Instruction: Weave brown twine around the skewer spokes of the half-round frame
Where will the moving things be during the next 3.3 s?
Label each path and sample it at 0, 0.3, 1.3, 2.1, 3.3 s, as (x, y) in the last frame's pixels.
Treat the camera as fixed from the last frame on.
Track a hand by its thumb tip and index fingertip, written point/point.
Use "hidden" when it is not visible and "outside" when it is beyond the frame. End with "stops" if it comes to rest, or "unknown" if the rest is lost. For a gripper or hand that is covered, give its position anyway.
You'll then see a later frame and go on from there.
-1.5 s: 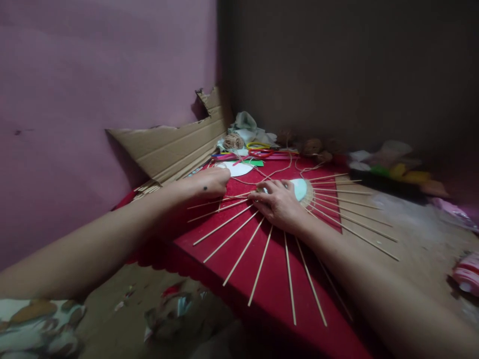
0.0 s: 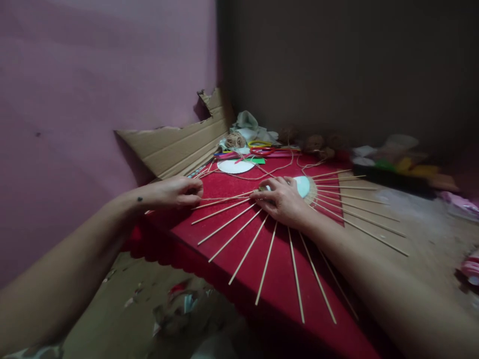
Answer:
brown twine strand: (213, 198) (200, 207) (238, 164) (247, 165) (236, 187)
left hand: (200, 203)/(192, 205) (188, 213)/(176, 216) (232, 147)/(231, 144) (238, 144)/(239, 146) (235, 199)/(228, 205)

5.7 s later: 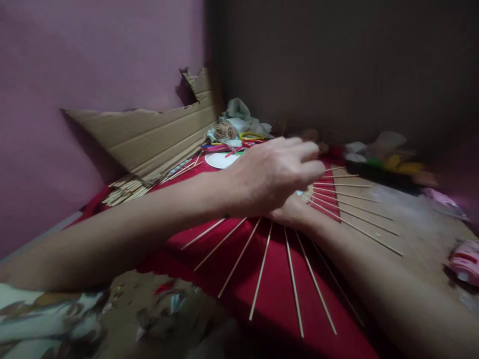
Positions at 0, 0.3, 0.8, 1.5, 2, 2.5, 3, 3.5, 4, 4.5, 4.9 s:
brown twine strand: (268, 158) (290, 135) (260, 167) (261, 170) (261, 169) (264, 171) (263, 163) (224, 201) (209, 215) (208, 214) (216, 216)
left hand: (309, 179)/(300, 191) (284, 137)/(285, 137) (240, 187)/(235, 190) (250, 189)/(251, 187) (253, 182)/(246, 188) (256, 199)/(255, 201) (254, 208)/(253, 210) (252, 207)/(252, 209) (251, 211)/(251, 212) stops
right hand: (249, 201)/(246, 196) (264, 183)/(256, 192) (269, 181)/(268, 192) (271, 184)/(271, 196) (273, 185)/(272, 198) (275, 186)/(268, 193) (260, 189)/(264, 191) (225, 227)/(225, 238) (192, 270)/(196, 274) (175, 298)/(185, 293) (186, 311)/(192, 305)

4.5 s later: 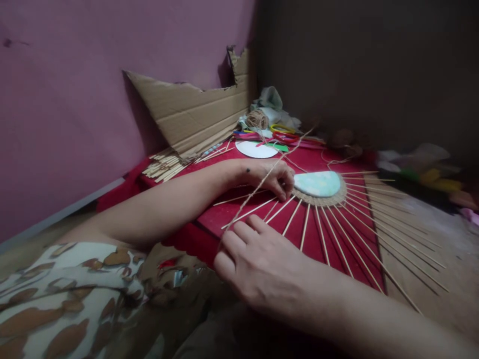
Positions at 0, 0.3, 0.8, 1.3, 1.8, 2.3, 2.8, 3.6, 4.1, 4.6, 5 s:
brown twine strand: (251, 196) (258, 200) (262, 215) (311, 191) (284, 225) (249, 240) (249, 251) (244, 234) (314, 220) (365, 211) (398, 223)
left hand: (284, 202)/(284, 202) (285, 202)/(283, 201) (284, 202)/(284, 202) (285, 200)/(287, 203) (285, 201)/(285, 202) (285, 201)/(284, 202) (285, 201)/(284, 201) (285, 200)/(287, 203) (285, 200)/(285, 201) (287, 198)/(296, 189) (290, 195)/(295, 189)
right hand: (224, 269)/(227, 267) (233, 282)/(234, 278) (284, 285)/(283, 291) (345, 177)/(343, 179) (294, 279)/(296, 292) (233, 312)/(207, 264) (228, 325)/(239, 326) (217, 328)/(226, 303) unknown

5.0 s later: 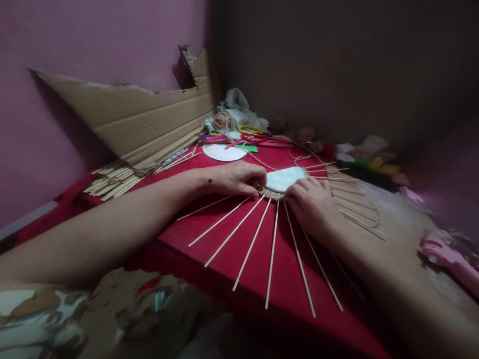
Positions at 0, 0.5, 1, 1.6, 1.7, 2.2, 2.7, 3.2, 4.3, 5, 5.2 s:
brown twine strand: (352, 210) (358, 212) (351, 212) (299, 232) (304, 239) (271, 280) (295, 273) (330, 177) (366, 204) (366, 204) (363, 207)
left hand: (259, 196)/(264, 189) (268, 199)/(270, 199) (281, 199)/(278, 200) (279, 200)/(277, 201) (279, 201)/(277, 201) (279, 201)/(278, 202) (278, 200)/(277, 202) (275, 199)/(278, 195) (256, 189)/(260, 178) (277, 183)/(278, 186) (283, 198)/(279, 203)
right hand: (285, 194)/(286, 199) (289, 195)/(288, 200) (291, 198)/(287, 201) (315, 251)/(308, 259) (319, 258)/(309, 264) (286, 324)/(276, 343) (345, 299)/(352, 330) (352, 168)/(352, 171) (298, 197)/(296, 204) (293, 196)/(285, 202) (292, 197)/(287, 203)

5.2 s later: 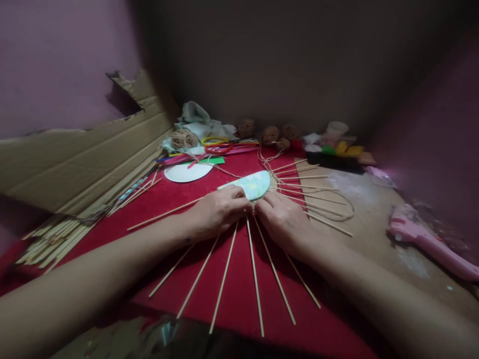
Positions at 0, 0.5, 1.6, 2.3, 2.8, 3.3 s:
brown twine strand: (322, 208) (276, 252) (284, 295) (288, 302) (296, 302) (308, 201)
left hand: (249, 213)/(249, 216) (244, 217)/(247, 222) (245, 222)/(250, 225) (257, 225)/(252, 224) (256, 224)/(252, 224) (251, 217)/(251, 219)
right hand: (260, 208)/(257, 214) (286, 255)/(283, 266) outside/(301, 336) outside/(305, 352) (331, 350)/(324, 356) (343, 193)/(341, 197)

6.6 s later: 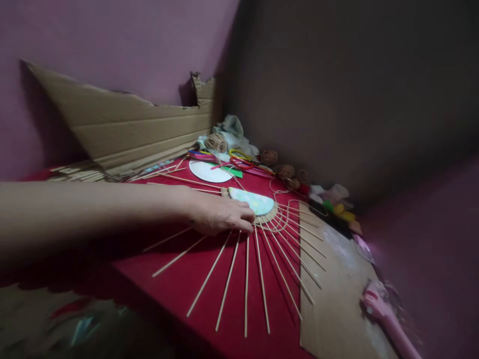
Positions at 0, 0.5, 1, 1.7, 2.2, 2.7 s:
brown twine strand: (285, 222) (285, 222) (285, 222) (275, 223) (246, 272) (253, 287)
left hand: (231, 224)/(246, 239) (236, 198)/(249, 203) (249, 213)/(255, 196) (253, 219)/(251, 200) stops

